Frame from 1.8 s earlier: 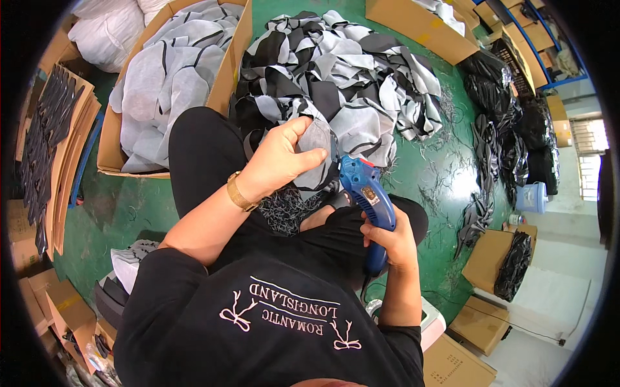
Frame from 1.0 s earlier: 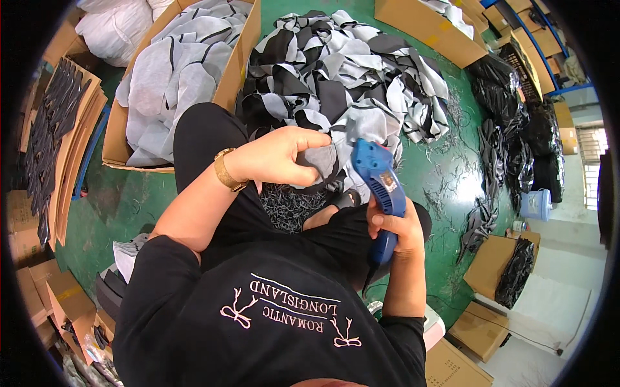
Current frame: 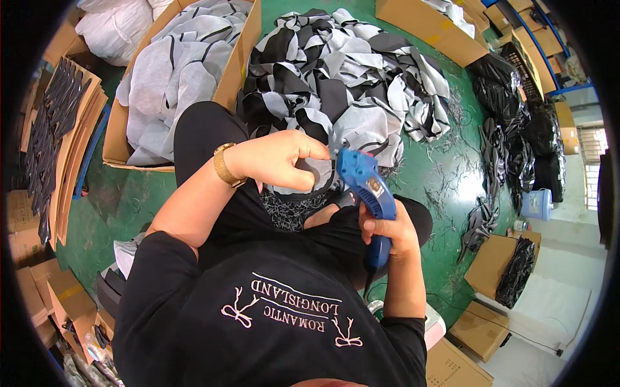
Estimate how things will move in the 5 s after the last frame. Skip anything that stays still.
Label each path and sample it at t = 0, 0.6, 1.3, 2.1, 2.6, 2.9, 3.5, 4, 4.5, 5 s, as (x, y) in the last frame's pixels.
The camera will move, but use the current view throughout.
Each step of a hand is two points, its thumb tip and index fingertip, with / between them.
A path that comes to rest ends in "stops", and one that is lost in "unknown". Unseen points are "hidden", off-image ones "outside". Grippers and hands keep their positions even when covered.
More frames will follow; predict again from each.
blue electric scissors: (369, 188) (362, 151) (388, 187) (378, 195) (394, 202) (393, 191) (360, 140) (378, 215) (376, 213) (388, 190)
gray and black fabric piece: (322, 171) (330, 169) (320, 126) (320, 125) (328, 136) (332, 147) (327, 157) (332, 164) (338, 152) (345, 156)
left hand: (306, 179)/(316, 177) (324, 133)/(345, 138) (324, 122)/(331, 117) (333, 136)/(337, 118) (332, 156)/(346, 139) (333, 169)/(350, 152) (347, 159)/(354, 142) (339, 152)/(349, 142) (345, 164)/(353, 149) (348, 176)/(358, 159)
right hand: (367, 226)/(362, 211) (350, 193)/(360, 171) (374, 223)/(378, 205) (365, 232)/(369, 215) (386, 237)/(391, 215) (387, 231)/(387, 212) (348, 181)/(363, 164) (378, 248)/(369, 235) (371, 249)/(363, 236) (380, 224)/(372, 211)

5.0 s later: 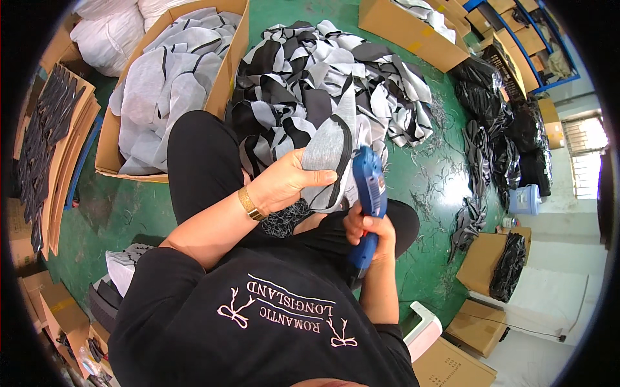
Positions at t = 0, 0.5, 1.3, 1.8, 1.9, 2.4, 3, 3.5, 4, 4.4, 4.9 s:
blue electric scissors: (372, 188) (352, 155) (352, 203) (356, 205) (355, 205) (352, 205) (365, 197) (345, 219) (349, 215) (349, 214) (347, 207)
gray and black fabric piece: (329, 158) (319, 190) (308, 160) (306, 172) (305, 175) (297, 185) (292, 177) (296, 155) stops
left hand: (334, 175)/(342, 159) (324, 161)/(333, 160) (313, 154)/(315, 146) (313, 170)/(316, 161) (313, 174)/(316, 164) (301, 189)/(312, 175) (301, 152)/(301, 148) (299, 154)/(297, 136) (302, 156)/(298, 137) (304, 162)/(301, 143) (302, 169)/(302, 149)
right hand: (367, 220)/(358, 209) (341, 190)/(349, 173) (350, 238)/(351, 222) (353, 238)/(352, 223) (353, 239)/(351, 224) (352, 240)/(349, 225) (356, 230)/(358, 215) (344, 246)/(353, 231) (346, 244)/(357, 231) (347, 243)/(356, 230) (344, 237)/(350, 223)

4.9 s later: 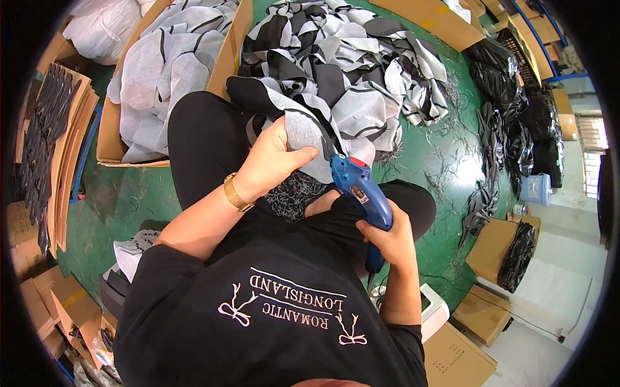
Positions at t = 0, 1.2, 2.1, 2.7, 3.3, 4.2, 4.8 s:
blue electric scissors: (363, 193) (405, 144) (356, 131) (356, 135) (362, 184) (371, 176) (369, 182)
gray and black fabric piece: (304, 134) (138, 137) stops
left hand: (316, 152)/(316, 130) (322, 117)/(318, 121) (326, 117)/(334, 114) (331, 138)/(335, 133) (322, 118)/(327, 121) (327, 132)/(331, 123) (326, 125)/(330, 128)
right hand: (360, 224)/(366, 209) (399, 160)/(393, 155) (341, 164)/(356, 147) (343, 167)/(358, 155) (352, 213)/(360, 198) (362, 211)/(367, 194) (361, 215)/(368, 199)

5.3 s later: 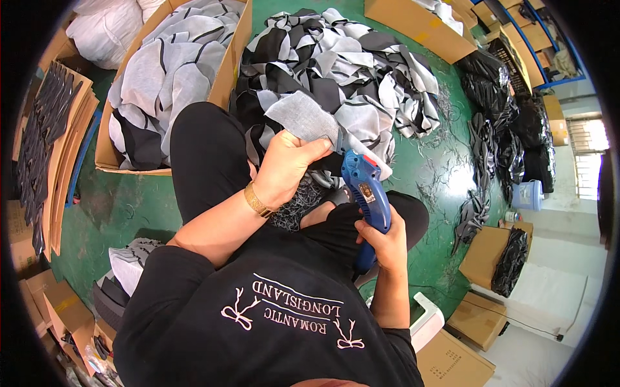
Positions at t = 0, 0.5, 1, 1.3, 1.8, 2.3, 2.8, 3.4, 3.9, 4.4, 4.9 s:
blue electric scissors: (367, 192) (377, 180) (354, 139) (379, 175) (363, 195) (369, 191) (382, 139) (360, 124) (371, 193) (361, 205) (384, 181)
gray and black fabric piece: (310, 121) (317, 126) (323, 148) (315, 134) (312, 124) (318, 139) (326, 151) (324, 151) (317, 149) (314, 164) (323, 155)
left hand: (326, 144)/(330, 136) (327, 157)/(334, 145) (333, 152)/(337, 148) (321, 131)/(325, 124) (320, 132)/(322, 117) (324, 144)/(328, 126) (330, 163)/(337, 143) (322, 118)/(336, 120) (323, 127)/(328, 122) (332, 145)/(337, 140) (331, 142)/(336, 141)
right hand: (358, 225)/(363, 210) (368, 215)/(370, 199) (342, 177)/(358, 161) (366, 209)/(369, 194) (358, 230)/(360, 214) (363, 226)/(366, 210) (361, 175)/(371, 161) (339, 166)/(356, 147) (368, 226)/(361, 215) (359, 240)/(352, 226) (373, 216)/(374, 200)

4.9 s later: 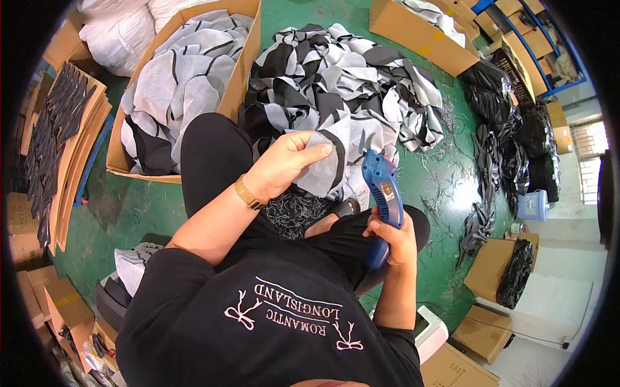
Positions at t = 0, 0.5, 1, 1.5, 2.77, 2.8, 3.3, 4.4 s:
blue electric scissors: (384, 191) (363, 202) (366, 201) (375, 180) (375, 195) (370, 199) (363, 204) (376, 199)
gray and black fabric piece: (324, 164) (316, 162) (310, 169) (318, 176) (311, 142) (311, 141) (310, 139) (315, 160)
left hand: (331, 152)/(336, 151) (325, 151)/(327, 148) (318, 164)/(315, 162) (317, 180)/(324, 176) (321, 147)/(325, 137) (321, 146)/(325, 136) (325, 150)/(330, 140) (318, 175)/(332, 171)
right hand: (373, 224)/(373, 209) (358, 232)/(364, 220) (363, 234)/(366, 217) (363, 214)/(367, 197) (367, 223)/(371, 209) (363, 229)/(368, 214) (354, 239)/(358, 223) (371, 236)/(370, 221)

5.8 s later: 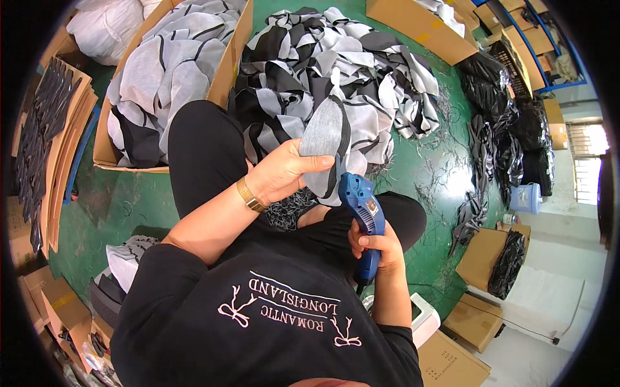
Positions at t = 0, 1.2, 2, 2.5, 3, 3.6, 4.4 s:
blue electric scissors: (365, 208) (375, 192) (362, 201) (364, 202) (398, 168) (401, 161) (388, 154)
gray and black fabric piece: (326, 147) (325, 165) (315, 170) (310, 189) (311, 152) hidden hidden
left hand: (330, 158)/(339, 148) (318, 145)/(318, 142) (321, 152)/(325, 147) (316, 173)/(314, 169) (299, 143)/(311, 132) (254, 78)/(256, 69) (314, 130)/(315, 127)
right hand: (362, 242)/(356, 231) (367, 222)/(371, 208) (358, 234)/(361, 218) (360, 232)/(362, 218) (386, 199)/(384, 186) (394, 182)/(388, 173) (377, 173)/(377, 165)

